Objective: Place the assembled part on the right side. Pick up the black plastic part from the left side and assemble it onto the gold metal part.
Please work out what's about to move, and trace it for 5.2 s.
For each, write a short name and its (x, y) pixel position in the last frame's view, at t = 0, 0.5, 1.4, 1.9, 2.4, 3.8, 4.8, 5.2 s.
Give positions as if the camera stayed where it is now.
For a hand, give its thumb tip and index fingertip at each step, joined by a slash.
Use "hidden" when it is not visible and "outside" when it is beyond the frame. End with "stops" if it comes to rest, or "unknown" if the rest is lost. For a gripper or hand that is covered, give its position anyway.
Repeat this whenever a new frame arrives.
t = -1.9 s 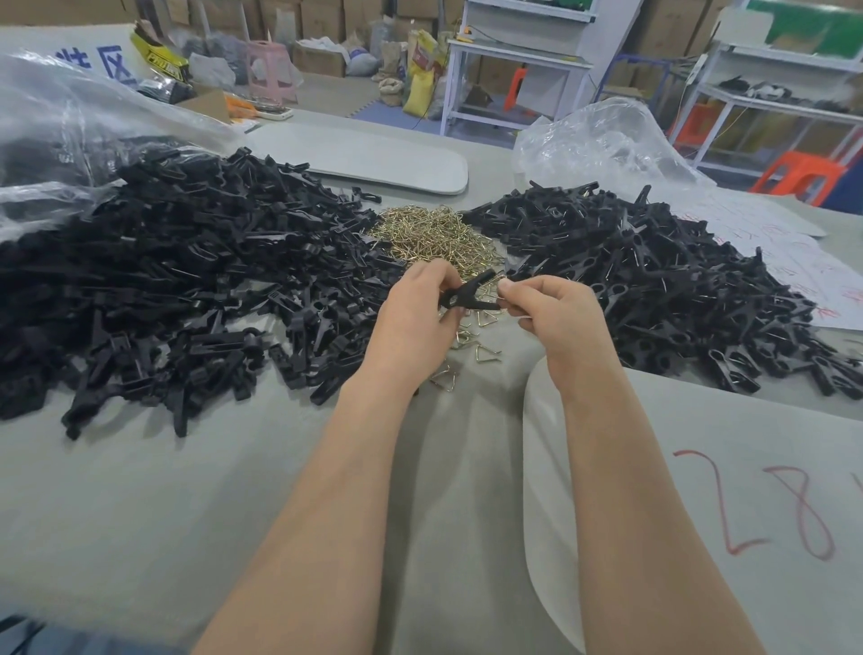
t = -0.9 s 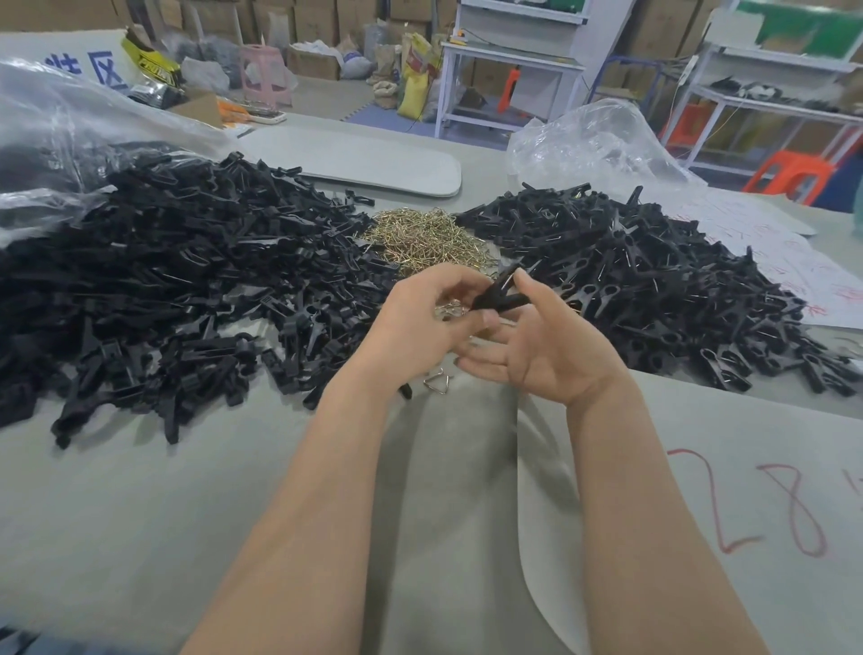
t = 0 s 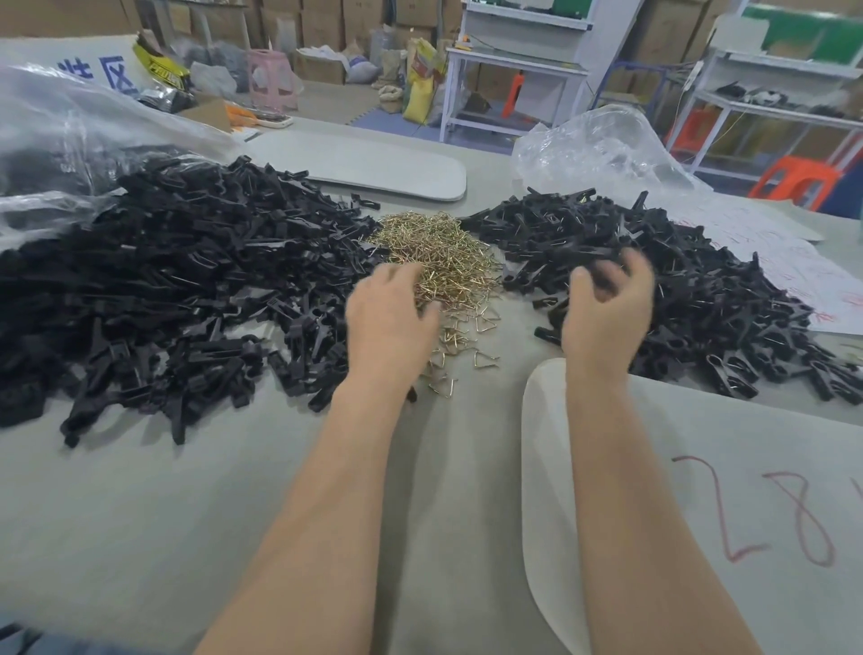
black plastic clip: hidden hidden (373, 281) (436, 289) (441, 301) (447, 284) (383, 259) (371, 277)
black plastic clip half: hidden hidden hidden (453, 293) (461, 282) (472, 278) (444, 302) (414, 364)
left hand: (437, 293)/(422, 254) (388, 327)/(394, 308) (364, 272)/(369, 265) (420, 278)/(423, 277) (427, 280)/(427, 281) (457, 297)/(454, 293) (389, 266)/(385, 267) (375, 276)/(364, 259)
right hand: (579, 270)/(614, 249) (414, 336)/(407, 312) (425, 310)/(420, 296) (463, 302)/(447, 287) (459, 296)/(459, 276) (471, 292)/(467, 289) (438, 323)/(434, 313) (394, 383)/(411, 368)

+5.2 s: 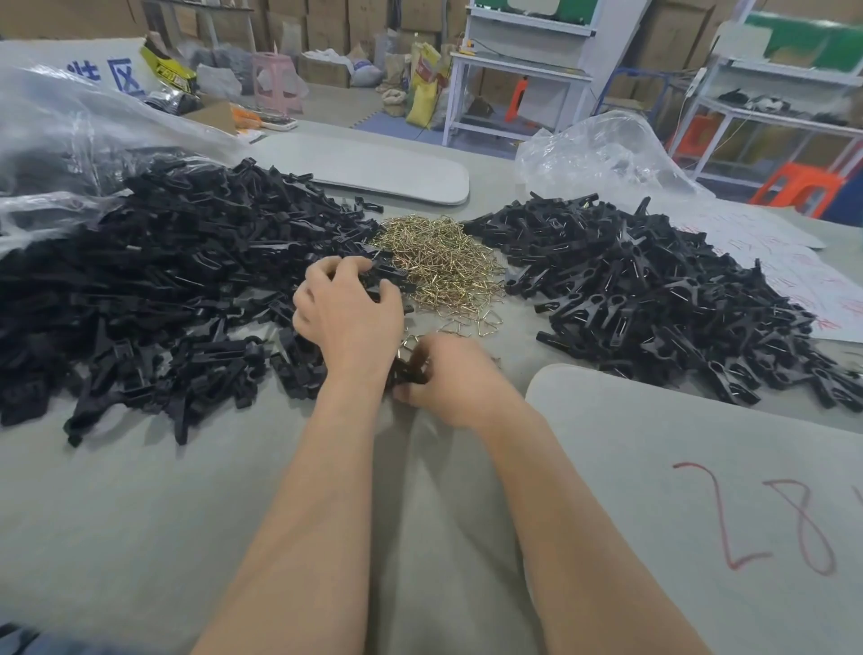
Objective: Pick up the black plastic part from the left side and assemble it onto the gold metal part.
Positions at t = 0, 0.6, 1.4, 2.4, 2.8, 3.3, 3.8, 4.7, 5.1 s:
black plastic clip: (374, 280) (450, 295) (446, 298) (460, 294) (419, 250) (393, 259) (400, 253) (408, 258) (456, 305)
black plastic clip half: (415, 367) (470, 293) (462, 298) hidden hidden hidden hidden hidden hidden
gold metal spring: hidden hidden hidden hidden hidden hidden hidden (455, 355) (489, 303)
left hand: (378, 279)/(367, 262) (449, 292)/(450, 284) (442, 294)/(444, 279) (452, 283)/(454, 272) (409, 260)/(416, 260) (392, 262)/(401, 270) (408, 264)/(414, 270) (423, 267)/(428, 275) (444, 316)/(449, 300)
right hand: (395, 386)/(412, 371) (453, 305)/(442, 317) (471, 297)/(451, 271) (474, 296)/(464, 286) (442, 322)/(458, 314) (440, 342)/(434, 335) (431, 358)/(441, 346) (452, 354)/(464, 332) (496, 304)/(493, 292)

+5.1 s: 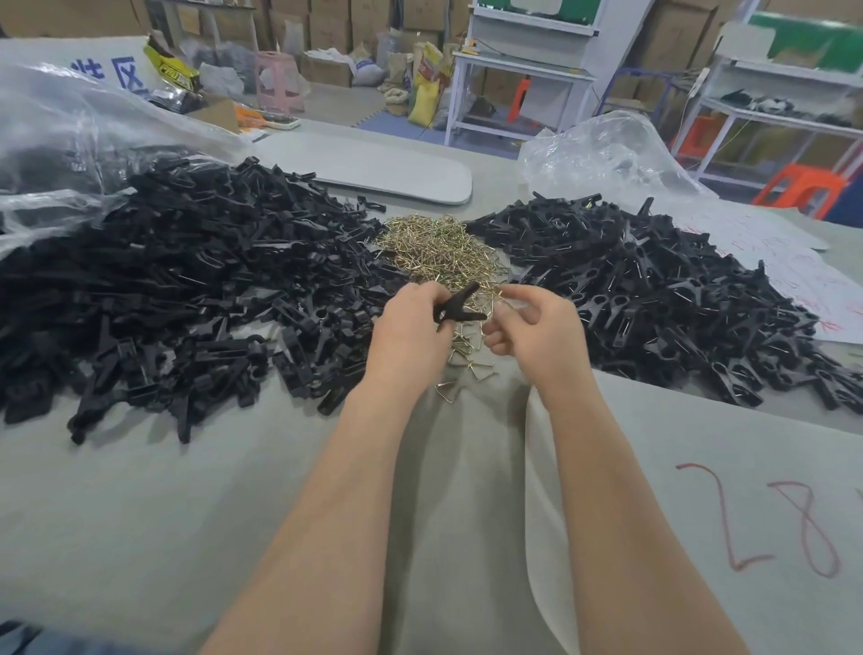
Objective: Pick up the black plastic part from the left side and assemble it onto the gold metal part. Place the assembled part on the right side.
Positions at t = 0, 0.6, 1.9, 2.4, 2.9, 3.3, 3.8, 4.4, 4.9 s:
black plastic clip: (458, 305) (468, 317) (487, 324) (495, 318) (508, 313) (506, 315) hidden hidden hidden
gold metal spring: (492, 303) (492, 320) (500, 324) hidden hidden hidden hidden hidden hidden
left hand: (446, 316)/(452, 300) (456, 326)/(467, 308) (479, 341)/(485, 320) (488, 335)/(496, 316) (515, 331)/(514, 304) (515, 327)/(527, 299) (400, 309)/(393, 277) (409, 288)/(410, 286) (395, 299)/(387, 273)
right hand: (498, 304)/(495, 292) (499, 322)/(505, 315) (500, 314)/(510, 315) (507, 293)/(488, 327) (498, 291)/(470, 329) (491, 290)/(466, 321) (600, 273)/(687, 247) (443, 315)/(450, 290) (485, 312)/(485, 309)

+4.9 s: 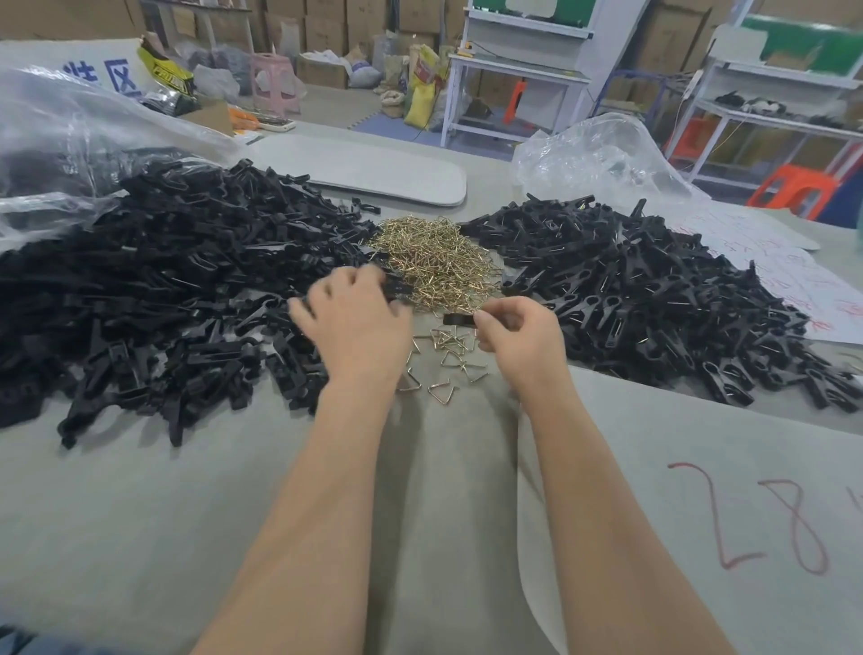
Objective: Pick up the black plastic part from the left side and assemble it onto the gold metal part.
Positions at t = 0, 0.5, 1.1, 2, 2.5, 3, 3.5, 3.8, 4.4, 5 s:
black plastic clip: hidden hidden (435, 294) (448, 302) (453, 294) (455, 294) (440, 259) (392, 244) (415, 265) (477, 312)
black plastic clip half: (460, 320) (469, 349) (494, 285) (469, 307) (467, 289) hidden hidden hidden hidden hidden
gold metal spring: hidden hidden hidden hidden hidden hidden hidden (431, 347) (474, 323) (495, 311)
left hand: (389, 301)/(381, 275) (349, 303)/(359, 297) (404, 279)/(409, 270) (456, 297)/(454, 298) (450, 302)/(462, 293) (450, 291)/(458, 285) (426, 266)/(428, 265) (399, 259)/(403, 259) (430, 275)/(428, 274) (471, 323)/(478, 309)
right hand: (479, 313)/(479, 310) (469, 347)/(473, 339) (497, 281)/(494, 273) (474, 300)/(469, 297) (469, 299)/(465, 279) (472, 296)/(462, 279) (471, 299)/(479, 297) (430, 345)/(430, 335) (481, 311)/(475, 313) (498, 296)/(501, 312)

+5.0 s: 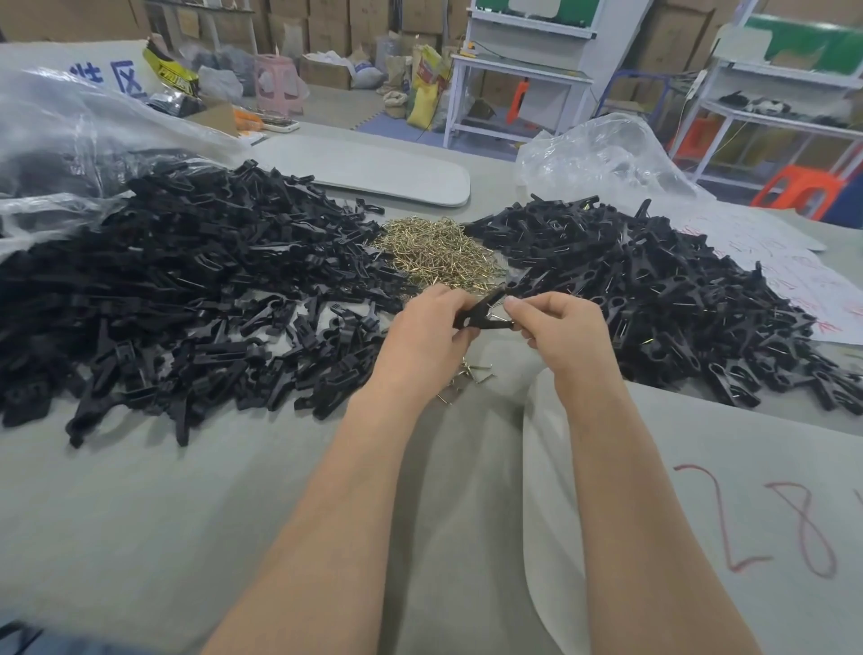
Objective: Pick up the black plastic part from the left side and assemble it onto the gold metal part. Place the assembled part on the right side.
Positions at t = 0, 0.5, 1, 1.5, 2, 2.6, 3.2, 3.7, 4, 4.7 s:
black plastic clip: (481, 313) (485, 324) (505, 315) (493, 310) hidden hidden hidden hidden hidden hidden
black plastic clip half: hidden hidden hidden hidden (404, 325) (406, 324) (466, 310) (457, 293) (426, 268) (373, 255)
left hand: (476, 323)/(483, 310) (479, 336)/(484, 319) (503, 335)/(508, 318) (502, 327)/(507, 307) (372, 329)/(370, 315) (387, 333)/(386, 319) (486, 312)/(480, 296) (475, 290)/(467, 297) (444, 259)/(429, 287) (358, 239)/(357, 248)
right hand: (503, 297)/(506, 313) (505, 309)/(510, 320) (507, 290)/(463, 339) (499, 281)/(471, 320) (496, 294)/(524, 243) (431, 347)/(410, 316) (495, 295)/(513, 282) (495, 289)/(489, 291) (450, 303)/(434, 294) (384, 344)/(382, 336)

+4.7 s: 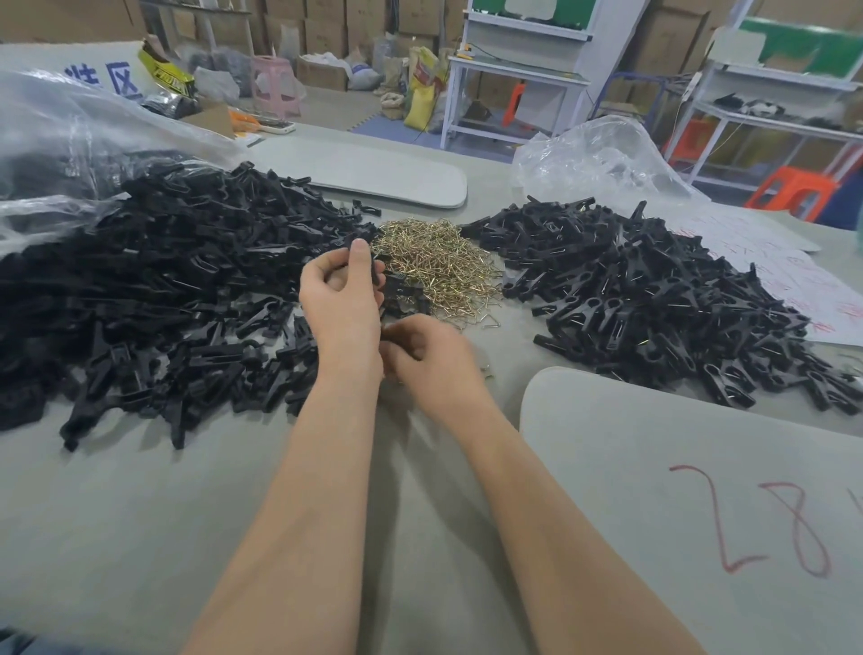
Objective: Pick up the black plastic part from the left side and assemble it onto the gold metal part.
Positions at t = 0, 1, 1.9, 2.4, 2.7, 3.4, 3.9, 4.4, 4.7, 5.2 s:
black plastic clip half: (369, 257) (447, 287) (454, 286) (455, 286) (456, 287) (454, 284) (448, 279) (359, 232) (371, 245) (446, 285)
black plastic clip half: hidden (480, 293) (473, 286) (470, 287) (471, 287) (470, 286) (465, 283) hidden hidden hidden
black plastic clip half: hidden hidden hidden hidden hidden hidden hidden hidden (399, 365) (478, 279)
left hand: (355, 241)/(354, 250) (455, 294)/(452, 287) (458, 299)/(463, 292) (459, 293)/(462, 285) (459, 295)/(464, 289) (460, 294)/(463, 286) (456, 283)/(452, 279) (357, 234)/(356, 232) (375, 245)/(371, 243) (451, 290)/(450, 282)
right hand: (381, 346)/(378, 338) (470, 296)/(466, 282) (479, 299)/(480, 273) (483, 298)/(472, 282) (483, 297)/(472, 281) (485, 296)/(473, 280) (472, 294)/(472, 284) (396, 334)/(381, 309) (380, 370)/(384, 357) (482, 293)/(477, 272)

